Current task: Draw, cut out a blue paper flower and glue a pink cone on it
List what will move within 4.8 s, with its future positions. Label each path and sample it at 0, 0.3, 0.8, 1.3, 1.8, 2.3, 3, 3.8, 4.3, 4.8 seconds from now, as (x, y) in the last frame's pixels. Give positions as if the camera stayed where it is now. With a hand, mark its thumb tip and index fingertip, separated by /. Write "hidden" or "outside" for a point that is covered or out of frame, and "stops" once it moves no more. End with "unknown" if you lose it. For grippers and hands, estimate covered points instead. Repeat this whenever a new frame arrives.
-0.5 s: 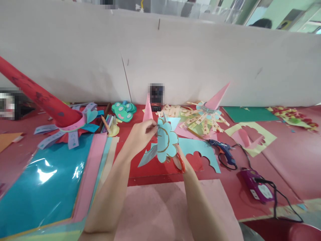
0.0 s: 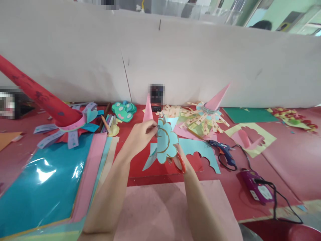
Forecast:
light blue paper flower: (166, 142) (167, 142) (165, 142) (158, 142) (150, 142) (148, 141) (146, 142) (147, 142) (147, 145) (147, 146)
red and yellow scissors: (177, 153) (177, 153) (177, 154) (174, 150) (171, 147) (169, 145) (171, 147) (177, 142) (170, 148) (170, 147)
light blue paper offcut with square corner: (150, 158) (153, 155) (152, 156) (152, 163) (155, 159) (155, 158) (156, 157) (160, 161) stops
left hand: (158, 128)/(158, 131) (159, 128)/(159, 132) (158, 127)/(159, 130) (155, 126)/(156, 129) (151, 126)/(151, 129) (149, 127)/(149, 130) (147, 128)/(148, 131) (149, 129)/(150, 131) (150, 132)/(152, 134) (151, 132)/(153, 134)

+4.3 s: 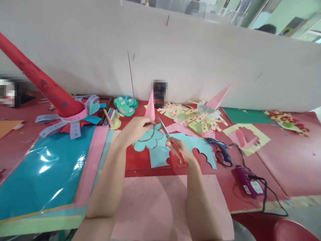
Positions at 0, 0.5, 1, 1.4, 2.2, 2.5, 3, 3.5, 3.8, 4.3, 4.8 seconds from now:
light blue paper flower: (149, 138) (149, 139) (151, 139) (151, 139) (162, 136) (156, 140) (158, 143) stops
red and yellow scissors: (172, 141) (171, 140) (170, 140) (171, 140) (179, 136) (184, 141) (192, 153) stops
left hand: (153, 125)/(154, 128) (153, 125)/(155, 128) (154, 125)/(156, 128) (153, 125)/(155, 127) (154, 129)/(153, 129) (147, 137)/(144, 137) (150, 139)/(146, 139) (150, 139)/(147, 139) (157, 142)/(156, 135) (157, 144)/(157, 140) (152, 139)/(152, 139)
right hand: (165, 142)/(169, 148) (166, 141)/(168, 147) (166, 140)/(168, 148) (166, 140)/(168, 148) (175, 138)/(178, 138) (184, 143)/(185, 144) (170, 142)/(166, 144) (166, 148)/(164, 147) (165, 146)/(164, 149) (168, 144)/(169, 148) (168, 143)/(172, 146)

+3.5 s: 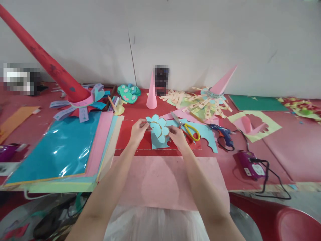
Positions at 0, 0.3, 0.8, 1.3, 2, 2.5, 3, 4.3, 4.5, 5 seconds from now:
left hand: (150, 122)/(148, 122) (157, 124)/(156, 119) (157, 126)/(157, 124) (151, 122)/(152, 123) (151, 124)/(151, 122) (148, 123)/(147, 120) (149, 122)/(149, 122) (158, 128)/(156, 128) (158, 131)/(156, 130) (154, 126)/(151, 127)
right hand: (165, 130)/(164, 130) (165, 128)/(163, 131) (167, 126)/(168, 130) (167, 124)/(171, 128) (167, 125)/(170, 129) (167, 125)/(167, 126) (177, 122)/(170, 123) (166, 126)/(166, 126) stops

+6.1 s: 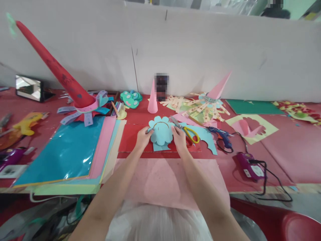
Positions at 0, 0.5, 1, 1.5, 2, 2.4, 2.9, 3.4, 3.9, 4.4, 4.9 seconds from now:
left hand: (154, 129)/(151, 134) (153, 130)/(152, 133) (153, 130)/(152, 133) (153, 129)/(151, 133) (153, 129)/(150, 133) (152, 128)/(149, 133) (150, 126)/(149, 131) (150, 127)/(150, 129) (153, 131)/(151, 120) (156, 129)/(154, 127) (160, 133)/(160, 133)
right hand: (171, 126)/(173, 133) (175, 125)/(173, 125) (175, 124)/(173, 126) (172, 126)/(172, 127) (169, 128)/(171, 126) (173, 125)/(172, 129) (180, 122)/(176, 127) (170, 126)/(170, 128) (169, 129)/(174, 120) (169, 128)/(169, 125) (163, 130)/(164, 133)

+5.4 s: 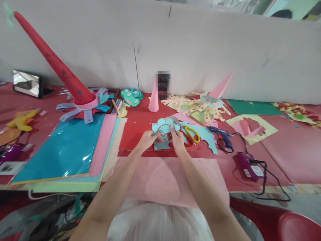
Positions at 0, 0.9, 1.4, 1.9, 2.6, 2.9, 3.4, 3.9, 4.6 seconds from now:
left hand: (162, 131)/(163, 139) (163, 133)/(160, 137) (163, 132)/(161, 138) (164, 133)/(161, 139) (157, 125)/(164, 137) (157, 126)/(161, 134) (154, 125)/(164, 130) (155, 123)/(161, 127) (161, 127)/(160, 129)
right hand: (171, 125)/(167, 135) (168, 126)/(165, 138) (166, 127)/(167, 141) (165, 128)/(166, 138) (167, 127)/(167, 136) (167, 128)/(167, 137) (168, 127)/(168, 134) (170, 126)/(171, 133) (174, 124)/(173, 128)

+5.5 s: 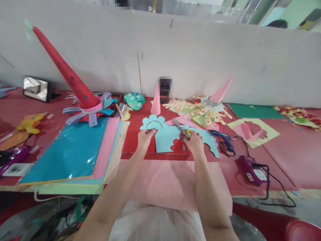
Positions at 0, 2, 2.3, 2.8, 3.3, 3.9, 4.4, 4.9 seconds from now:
light blue paper flower: (153, 123) (155, 84) (160, 94) (169, 103) (172, 106) stops
left hand: (157, 128)/(156, 130) (160, 92)/(162, 97) (165, 100)/(165, 107) (173, 109)/(173, 110) (175, 113)/(176, 115) stops
right hand: (187, 140)/(190, 132) (177, 129)/(172, 130) (172, 131)/(172, 137) (176, 128)/(175, 137) stops

